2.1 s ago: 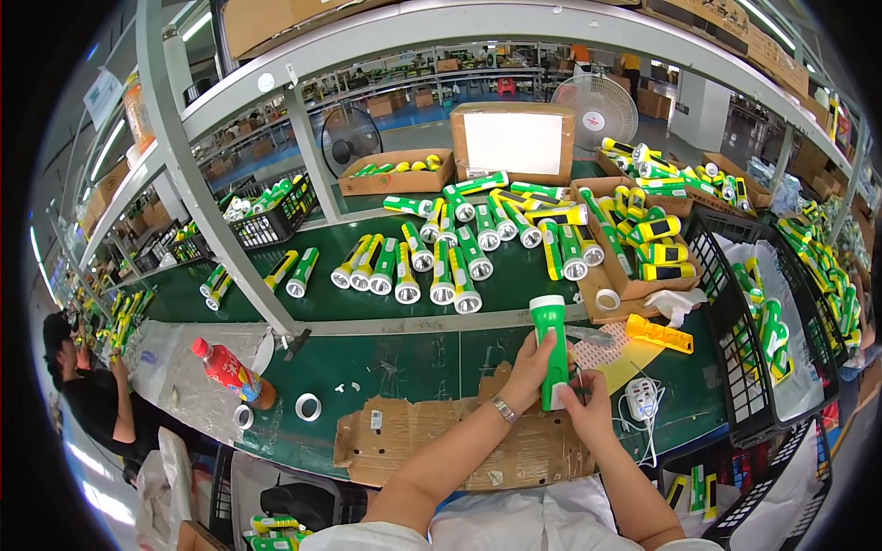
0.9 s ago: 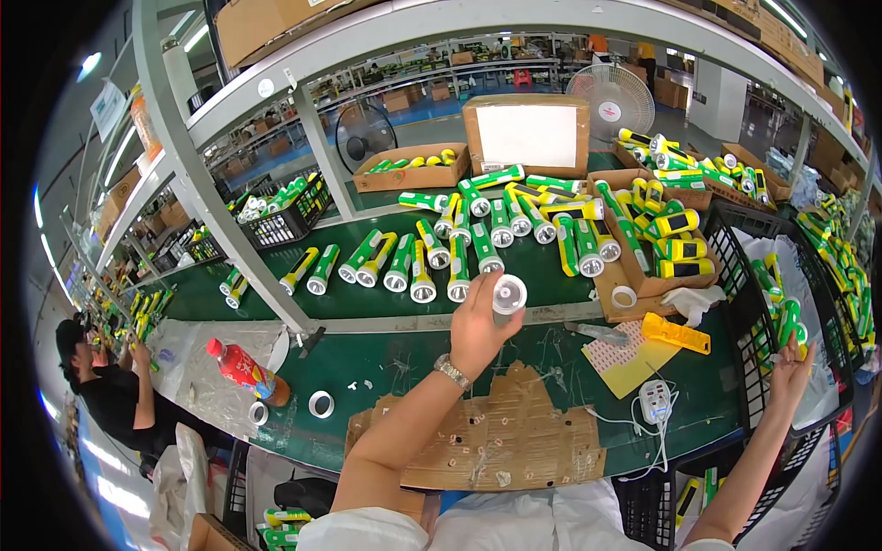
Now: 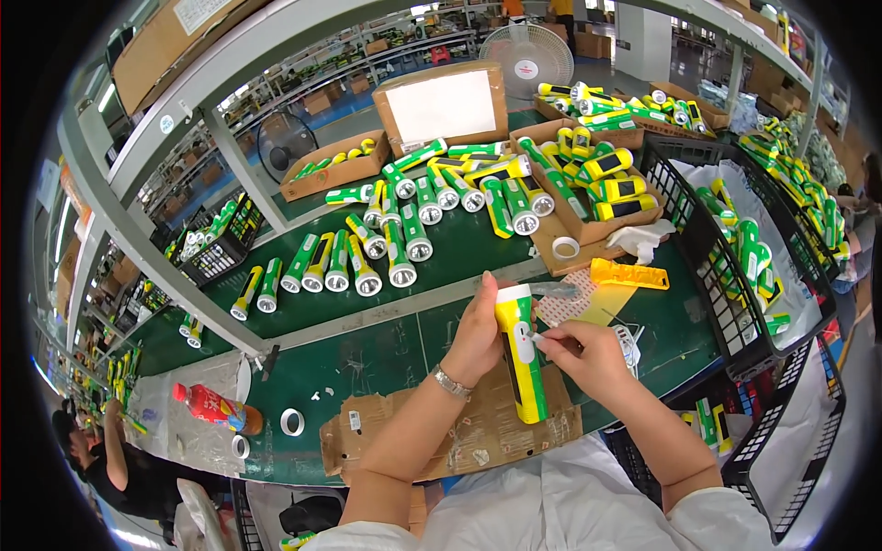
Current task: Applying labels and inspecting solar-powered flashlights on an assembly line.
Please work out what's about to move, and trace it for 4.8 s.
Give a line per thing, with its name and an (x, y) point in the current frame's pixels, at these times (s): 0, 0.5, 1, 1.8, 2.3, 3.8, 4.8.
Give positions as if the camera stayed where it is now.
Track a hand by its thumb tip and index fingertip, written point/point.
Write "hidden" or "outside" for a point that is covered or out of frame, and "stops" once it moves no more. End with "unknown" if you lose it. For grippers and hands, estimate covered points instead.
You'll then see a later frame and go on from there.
green and yellow flashlight: (521, 353) (532, 348) (553, 289) (549, 291) (499, 346) (498, 324) (489, 338)
white charging cable: (568, 351) (574, 334) (620, 299) (593, 364) (558, 365) (532, 379) (504, 414)
left hand: (484, 275)/(520, 287) (535, 292)/(527, 290) (542, 339)/(508, 288) (512, 344)/(512, 319) (498, 298)/(528, 316) (499, 292)/(508, 285) (493, 308)/(501, 310)
right hand: (544, 344)/(548, 343) (557, 343)/(568, 341) (583, 284)/(589, 293) (553, 306)/(546, 313) (566, 324)/(559, 313) (530, 369)/(538, 365) (511, 408)/(515, 400)

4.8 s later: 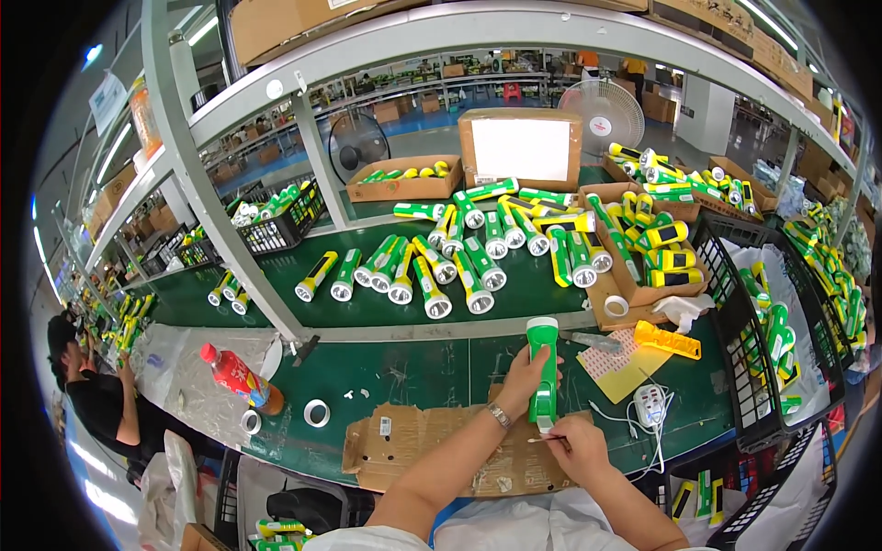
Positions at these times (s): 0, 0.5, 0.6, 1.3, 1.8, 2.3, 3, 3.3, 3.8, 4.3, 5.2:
green and yellow flashlight: (543, 372) (586, 369) (644, 369) (698, 511) hidden hidden hidden hidden hidden hidden hidden
green and yellow flashlight: (470, 281) (470, 281) (470, 281) (480, 279) (531, 333) (545, 389) (578, 406) (581, 400) (580, 388) (577, 389) (561, 371)
white charging cable: (568, 435) (626, 417) (626, 417) (626, 417) (626, 417) (604, 403) (631, 404) (626, 389) (625, 386) (625, 411) (625, 411)
left hand: (548, 346)/(553, 349) (581, 348)/(595, 334) (577, 340)/(580, 315) (486, 304)/(492, 276) (531, 331)/(516, 295) (522, 311)/(553, 326) (556, 331)/(581, 345) (565, 337)/(582, 346) (587, 368)/(587, 359) (587, 378)/(589, 364) (538, 325)/(576, 339)
right hand: (548, 439)/(556, 431) (616, 393)/(574, 407) (652, 427)/(642, 394) (704, 516)/(686, 511) (729, 464)/(731, 458) (590, 405)/(599, 395) (597, 401)/(604, 395) (598, 397)/(604, 396) (603, 377)/(603, 385) (626, 328)/(615, 326) (563, 413)/(551, 421)

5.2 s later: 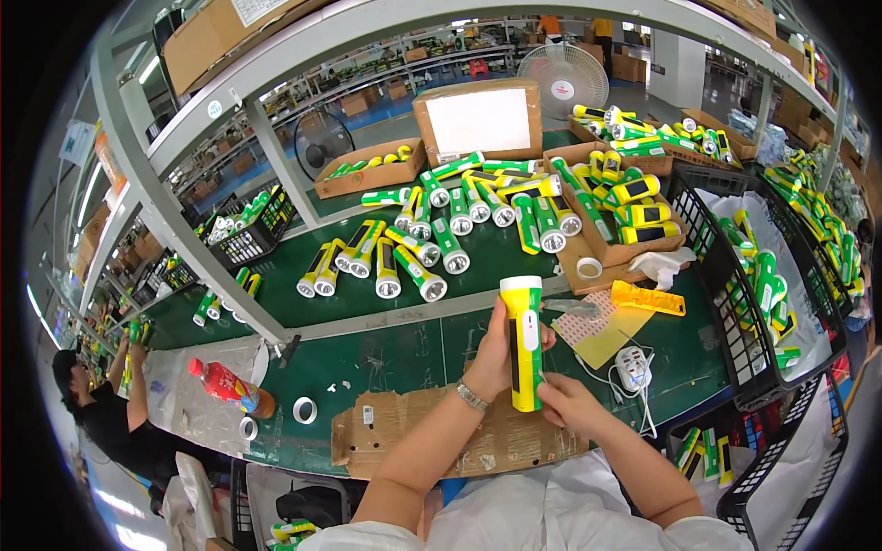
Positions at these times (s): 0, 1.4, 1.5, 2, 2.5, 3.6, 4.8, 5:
green and yellow flashlight: (525, 343) (519, 331) (518, 330) (512, 340) (523, 336) (760, 249) hidden hidden
green and yellow flashlight: (449, 245) (449, 245) (449, 245) (449, 245) (449, 245) (452, 293) (561, 359) (562, 372)
white charging cable: (601, 379) (553, 384) (548, 404) (537, 413) (599, 381) (599, 381) (599, 359) (600, 357)
left hand: (500, 299)/(542, 308) (525, 308)/(530, 312) (521, 304)/(525, 307) (509, 313)/(518, 321) (520, 316)/(528, 313) (465, 308)/(442, 276) (553, 340)/(542, 301) (560, 340)/(560, 308)
right hand: (538, 385)/(528, 395) (534, 393)/(536, 380) (542, 404)/(542, 396) (527, 411)/(530, 404) (534, 363)/(537, 361) (772, 253)/(762, 250) (584, 349)/(587, 339) (586, 351)/(589, 349)

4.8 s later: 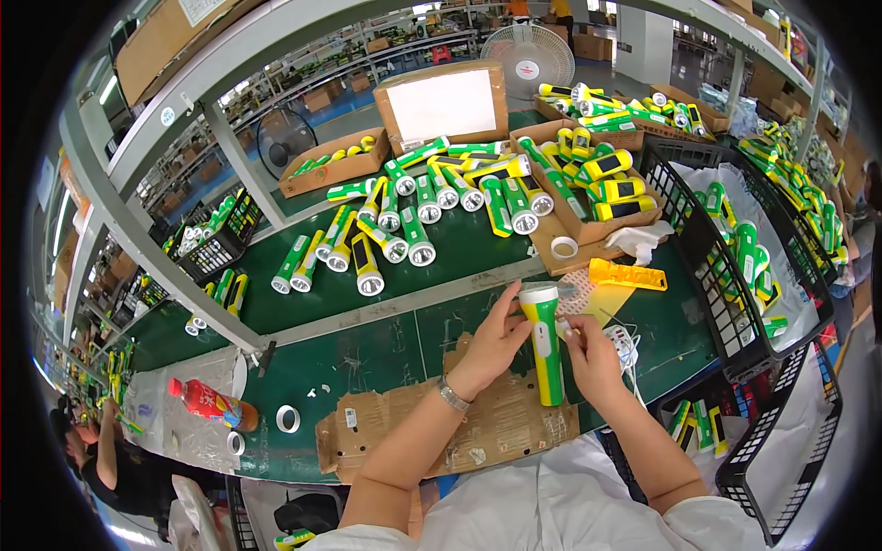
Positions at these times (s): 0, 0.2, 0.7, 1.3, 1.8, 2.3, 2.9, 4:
green and yellow flashlight: (544, 344) (546, 358) (522, 358) (523, 412) (504, 438) (503, 359) (481, 368) (503, 364)
white charging cable: (584, 342) (585, 340) (579, 348) hidden hidden hidden (550, 354) (548, 354)
left hand: (534, 325)/(520, 284) (542, 325)/(539, 290) (534, 327)/(525, 291) (561, 414)/(559, 395) (543, 447)/(552, 430) (535, 352)/(509, 327) (467, 321)/(479, 301) (508, 337)/(500, 301)
right hand: (568, 332)/(571, 322) (570, 334)/(572, 332) (573, 342)/(573, 334) (541, 377)/(546, 357) (553, 409)/(534, 394) (531, 297)/(523, 295) (536, 353)/(535, 348) (530, 355)/(542, 354)

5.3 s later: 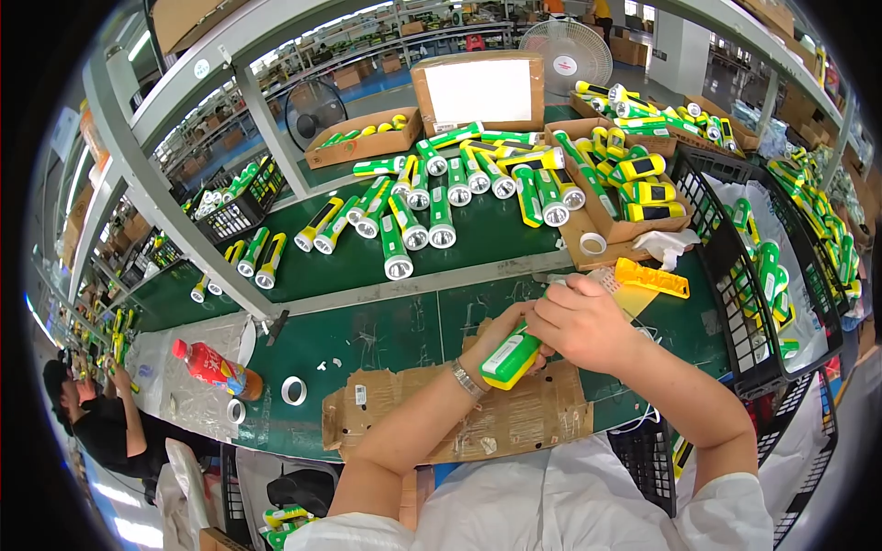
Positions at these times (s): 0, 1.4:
green and yellow flashlight: (521, 347) (533, 311)
left hand: (530, 302)/(549, 322) (536, 283)/(542, 292)
right hand: (546, 337)/(546, 323) (533, 385)/(544, 377)

